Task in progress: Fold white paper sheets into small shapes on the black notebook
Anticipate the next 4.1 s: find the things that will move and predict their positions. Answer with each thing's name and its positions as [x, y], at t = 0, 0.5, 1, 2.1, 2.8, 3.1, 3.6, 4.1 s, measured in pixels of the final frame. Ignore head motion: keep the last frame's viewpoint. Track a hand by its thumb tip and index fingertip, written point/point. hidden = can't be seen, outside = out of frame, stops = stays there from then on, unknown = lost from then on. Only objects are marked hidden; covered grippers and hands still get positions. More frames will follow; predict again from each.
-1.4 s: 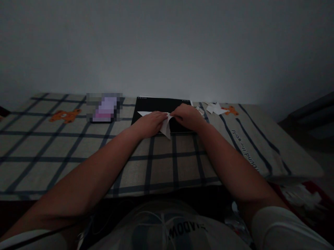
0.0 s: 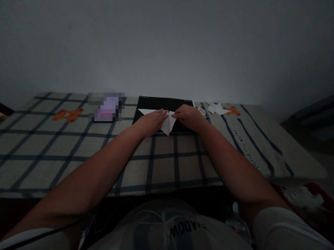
white triangular folded paper: [158, 115] [158, 115] [157, 114] [157, 111] [158, 110] stops

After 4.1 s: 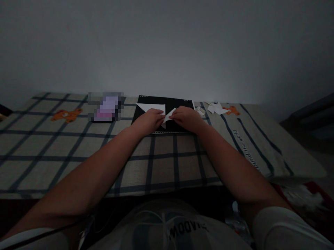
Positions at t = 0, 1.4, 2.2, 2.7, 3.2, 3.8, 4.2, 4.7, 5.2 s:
white paper strip: [170, 115] [172, 114] [172, 112] [171, 115] [169, 121] [169, 119] [180, 107] [178, 113] [172, 111]
right hand: [174, 118]/[169, 120] [175, 119]/[170, 121] [173, 120]/[168, 122] [172, 123]/[167, 124] [174, 124]/[170, 126] [175, 120]/[171, 122] [189, 96]/[186, 95] [183, 101]/[184, 103] [174, 105]/[174, 106]

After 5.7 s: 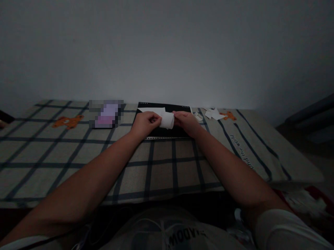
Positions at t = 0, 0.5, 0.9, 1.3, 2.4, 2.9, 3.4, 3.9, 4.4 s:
left hand: [161, 119]/[160, 121] [161, 118]/[161, 118] [166, 121]/[163, 121] [162, 115]/[160, 113] [164, 119]/[159, 122] [164, 119]/[158, 123] [164, 119]/[159, 123] [163, 116]/[159, 119] [159, 114]/[158, 116]
right hand: [170, 112]/[170, 116] [169, 117]/[170, 116] [171, 114]/[173, 113] [168, 118]/[171, 117] [171, 115]/[171, 117] stops

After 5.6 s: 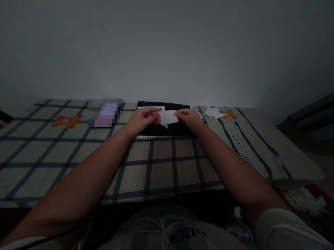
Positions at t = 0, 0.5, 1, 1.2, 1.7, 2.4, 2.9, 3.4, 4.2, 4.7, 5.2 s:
white paper strip: [169, 117] [169, 122] [164, 124] [163, 124] [164, 123] [165, 121] [165, 120] [166, 118] [165, 121] [165, 121] [166, 118]
left hand: [161, 118]/[162, 111] [165, 121]/[163, 120] [165, 119]/[163, 113] [165, 119]/[163, 113] [166, 117]/[164, 115] [167, 117]/[164, 117] stops
right hand: [173, 114]/[173, 115] [169, 118]/[170, 119] [165, 119]/[165, 122] [165, 120]/[165, 122] [165, 120]/[166, 121] [166, 118]/[167, 120] [167, 117]/[168, 119] [168, 116]/[169, 118] [167, 118]/[169, 119] [167, 118]/[169, 119] [169, 115]/[170, 116]

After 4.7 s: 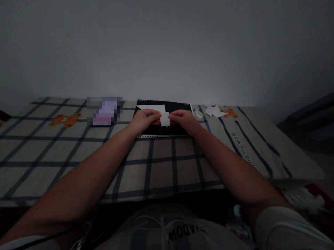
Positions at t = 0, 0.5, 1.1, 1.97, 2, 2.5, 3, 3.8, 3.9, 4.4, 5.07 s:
left hand: [163, 115]/[161, 116] [166, 119]/[162, 118] [163, 119]/[161, 118] [163, 117]/[161, 115] [163, 117]/[161, 115] [165, 116]/[165, 117] [164, 115]/[163, 114] [165, 117]/[161, 120] [165, 117]/[162, 120] [163, 114]/[160, 118] [166, 119]/[163, 123]

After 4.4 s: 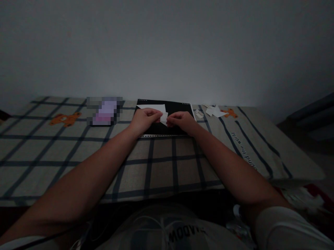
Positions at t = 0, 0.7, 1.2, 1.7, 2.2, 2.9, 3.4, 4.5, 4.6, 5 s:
white paper strip: [164, 118] [166, 115] [165, 115] [165, 117] [167, 119] [168, 121] [167, 119] [172, 114] [181, 110] [200, 113]
left hand: [164, 113]/[160, 117] [167, 119]/[163, 123] [166, 118]/[162, 122] [166, 116]/[162, 116] [165, 119]/[162, 114] [169, 120]/[162, 120] [169, 120]/[162, 119] [168, 118]/[165, 113] [167, 116]/[165, 114] [164, 117]/[165, 116]
right hand: [165, 119]/[167, 122] [168, 117]/[169, 121] [166, 118]/[168, 120] [165, 121]/[168, 123] [167, 120]/[169, 120] [167, 119]/[169, 119] [167, 120]/[169, 120] [174, 111]/[175, 115] [183, 108]/[182, 111] [203, 112]/[202, 112]

